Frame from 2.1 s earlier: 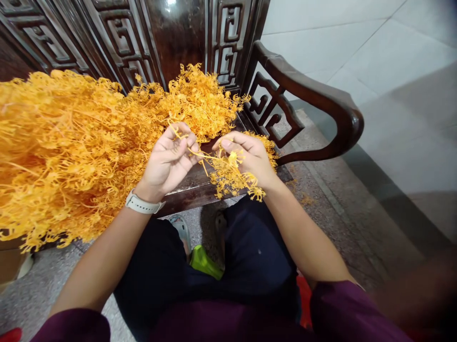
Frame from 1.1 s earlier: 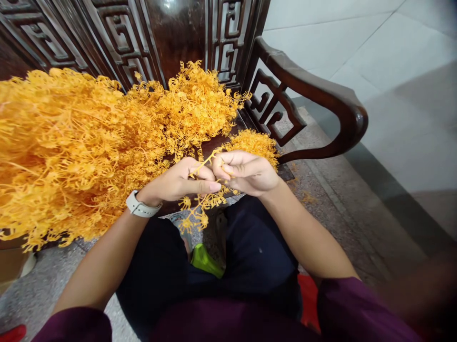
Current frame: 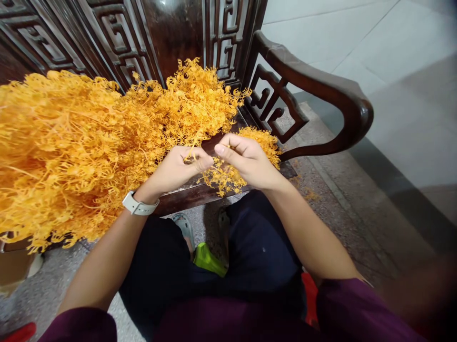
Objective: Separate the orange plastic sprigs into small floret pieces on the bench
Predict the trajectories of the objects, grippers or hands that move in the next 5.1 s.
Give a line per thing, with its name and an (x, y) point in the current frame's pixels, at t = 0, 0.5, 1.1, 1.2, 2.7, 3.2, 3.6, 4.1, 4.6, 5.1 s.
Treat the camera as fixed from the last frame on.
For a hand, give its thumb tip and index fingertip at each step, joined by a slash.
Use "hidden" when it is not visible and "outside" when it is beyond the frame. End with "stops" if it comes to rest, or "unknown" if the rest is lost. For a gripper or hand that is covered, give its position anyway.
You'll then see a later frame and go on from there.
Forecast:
orange plastic sprig: (208, 167) (212, 177) (209, 188) (210, 175) (198, 160) (195, 155) (195, 154) (201, 149) (205, 154) (215, 160)
left hand: (221, 164)/(210, 171) (225, 179)/(215, 185) (218, 197)/(204, 199) (217, 177)/(207, 179) (214, 156)/(211, 157) (197, 138)/(197, 140) (198, 137)/(200, 139) (198, 134)/(200, 133) (207, 154)/(207, 154) (221, 159)/(215, 167)
right hand: (213, 149)/(223, 161) (221, 146)/(224, 164) (241, 138)/(253, 163) (235, 128)/(246, 158) (227, 141)/(233, 144) (245, 144)/(244, 139) (241, 139)/(243, 133) (218, 137)/(221, 148) (239, 123)/(241, 139) (255, 107)/(262, 140)

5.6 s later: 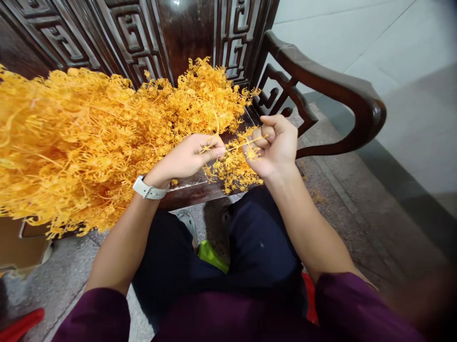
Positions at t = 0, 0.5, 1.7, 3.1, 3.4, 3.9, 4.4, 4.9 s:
orange plastic sprig: (225, 152) (189, 146) (211, 151) (201, 151) (170, 141) (208, 151) (212, 147) (212, 151)
left hand: (230, 151)/(220, 162) (196, 131)/(190, 141) (210, 140)/(205, 149) (201, 136)/(193, 149) (161, 123)/(157, 133) (210, 132)/(208, 145) stops
right hand: (266, 110)/(274, 133) (263, 104)/(261, 127) (239, 125)/(240, 130) (236, 108)/(243, 139) (276, 103)/(281, 135) (224, 135)/(219, 133) (225, 136)/(222, 130) (233, 133)/(235, 128)

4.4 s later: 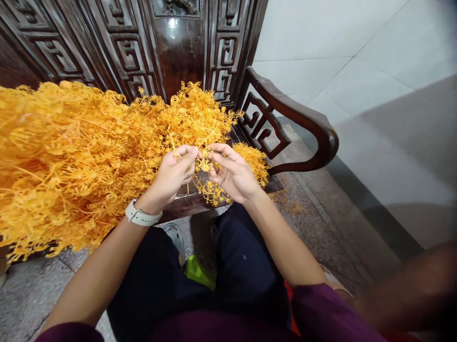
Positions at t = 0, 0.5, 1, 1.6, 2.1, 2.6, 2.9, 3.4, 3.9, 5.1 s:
orange plastic sprig: (201, 163) (201, 167) (194, 162) (185, 167) (204, 161) (210, 167) (154, 148) (169, 139) (184, 149) (186, 179)
left hand: (203, 149)/(200, 158) (203, 151)/(199, 160) (194, 148)/(189, 156) (190, 139)/(185, 144) (209, 153)/(203, 154) (214, 159)/(205, 163) (157, 129)/(148, 132) (176, 140)/(175, 136) (194, 154)/(194, 148) (163, 155)/(162, 160)
right hand: (213, 155)/(210, 148) (220, 152)/(222, 147) (218, 157)/(224, 156) (230, 143)/(230, 154) (215, 153)/(208, 152) (221, 159)/(220, 162) (277, 135)/(275, 139) (246, 151)/(250, 149) (258, 148)/(257, 146) (212, 193)/(210, 154)

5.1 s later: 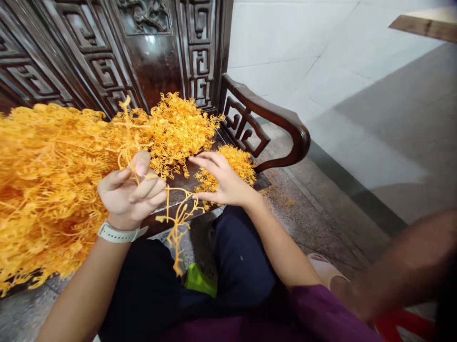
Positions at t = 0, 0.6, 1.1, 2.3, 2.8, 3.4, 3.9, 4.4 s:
orange plastic sprig: (163, 190) (217, 150) (283, 141) hidden hidden hidden hidden hidden
left hand: (137, 170)/(137, 174) (166, 161)/(174, 154) (184, 170)/(180, 168) (167, 173)/(163, 156) (167, 172)/(163, 163) (164, 179)/(162, 177) (174, 169)/(168, 153) (185, 166)/(181, 143)
right hand: (197, 200)/(191, 162) (234, 157)/(226, 161) (273, 155)/(270, 161) unknown

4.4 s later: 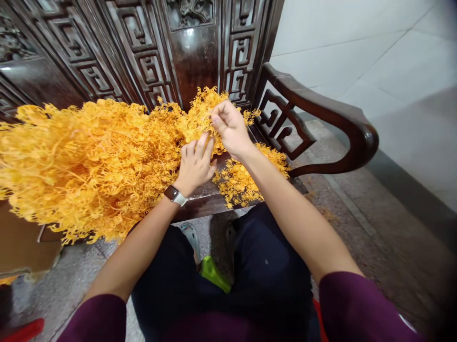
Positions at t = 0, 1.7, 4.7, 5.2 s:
orange plastic sprig: (210, 127) (207, 143) hidden (246, 112)
left hand: (213, 160)/(212, 137) (201, 155)/(195, 147) (183, 140)/(187, 141) (182, 143)/(181, 136)
right hand: (214, 109)/(211, 116) (224, 101)/(213, 120) unknown

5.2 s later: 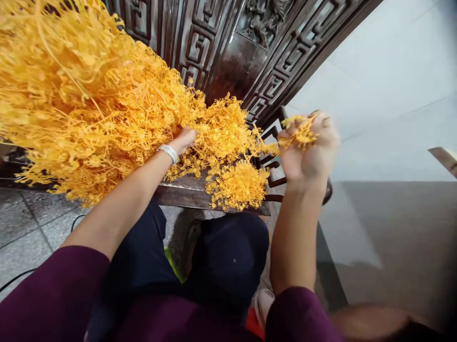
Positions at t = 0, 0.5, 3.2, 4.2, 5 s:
orange plastic sprig: (294, 135) (281, 170) hidden (247, 185) (246, 183)
right hand: (312, 111)/(318, 123) (288, 148)/(281, 153) unknown

